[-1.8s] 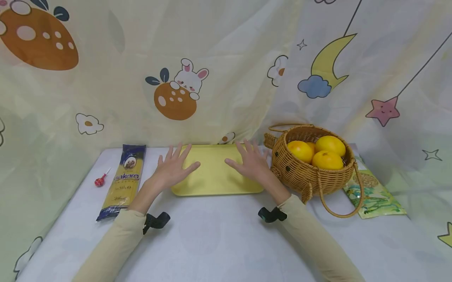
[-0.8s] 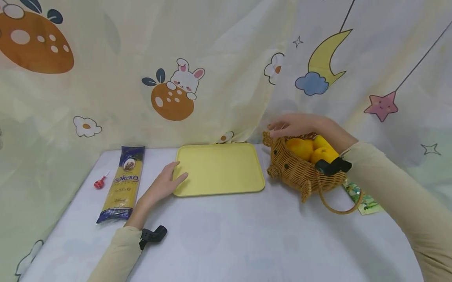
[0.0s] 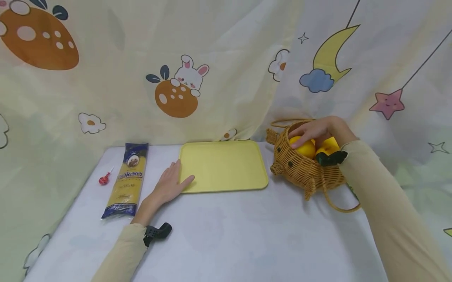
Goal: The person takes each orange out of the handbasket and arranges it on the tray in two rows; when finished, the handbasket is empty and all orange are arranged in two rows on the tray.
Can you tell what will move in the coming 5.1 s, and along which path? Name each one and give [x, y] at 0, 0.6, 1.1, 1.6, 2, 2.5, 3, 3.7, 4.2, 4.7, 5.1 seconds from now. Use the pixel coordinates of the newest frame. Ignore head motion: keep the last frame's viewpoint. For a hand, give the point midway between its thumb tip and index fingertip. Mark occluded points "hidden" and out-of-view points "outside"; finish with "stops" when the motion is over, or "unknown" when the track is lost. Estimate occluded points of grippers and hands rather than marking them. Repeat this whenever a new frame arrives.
orange: [302, 147] [302, 147] [302, 147] [303, 148] [305, 144] [286, 125] [247, 136] [220, 143] [203, 147] [195, 146] [190, 145]
right hand: [292, 144] [290, 145] [290, 144] [289, 145] [295, 141] [277, 122] [238, 135] [217, 144] [202, 148] [192, 147] [190, 144]

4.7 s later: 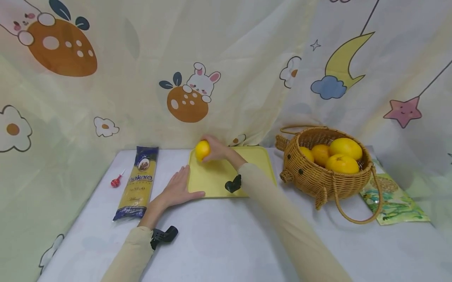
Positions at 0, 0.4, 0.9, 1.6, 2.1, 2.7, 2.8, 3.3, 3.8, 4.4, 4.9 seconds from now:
right hand: [202, 151] [199, 148] [198, 147] [246, 190] [287, 186] [334, 149] [339, 150] [341, 157] [341, 159] [335, 158] [335, 158]

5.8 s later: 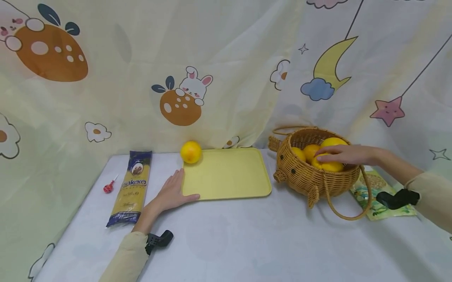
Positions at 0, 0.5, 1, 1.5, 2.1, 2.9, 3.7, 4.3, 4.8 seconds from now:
orange: [328, 164] [329, 164] [328, 163] [328, 162] [330, 139] [292, 134] [227, 147] [210, 152] [211, 153]
right hand: [320, 157] [322, 159] [319, 162] [321, 160] [325, 132] [286, 128] [223, 148] [207, 152] [207, 153]

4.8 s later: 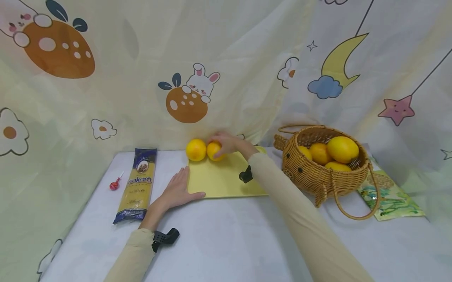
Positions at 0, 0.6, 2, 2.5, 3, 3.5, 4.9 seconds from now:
right hand: [212, 152] [212, 148] [315, 141] [302, 144] [303, 143] [299, 150] [298, 151]

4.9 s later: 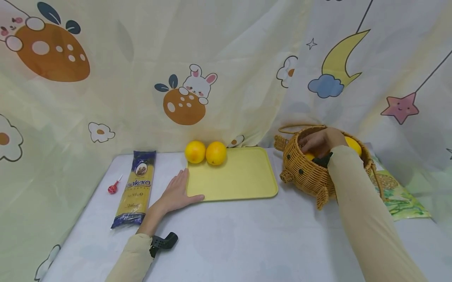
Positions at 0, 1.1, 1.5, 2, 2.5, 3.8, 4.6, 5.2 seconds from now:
orange: [309, 156] [309, 156] [310, 156] [310, 155] [317, 151] [292, 105] [249, 138] [240, 151]
right hand: [298, 151] [297, 153] [296, 153] [299, 149] [310, 143] [290, 97] [244, 132] [235, 144]

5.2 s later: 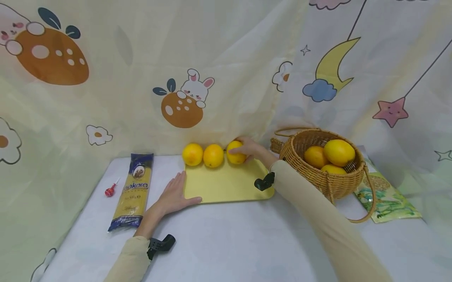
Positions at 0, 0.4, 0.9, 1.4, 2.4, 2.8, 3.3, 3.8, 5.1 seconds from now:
right hand: [232, 146] [230, 147] [234, 141] [249, 185] [307, 158] [303, 147] [299, 159] [296, 160] [297, 150]

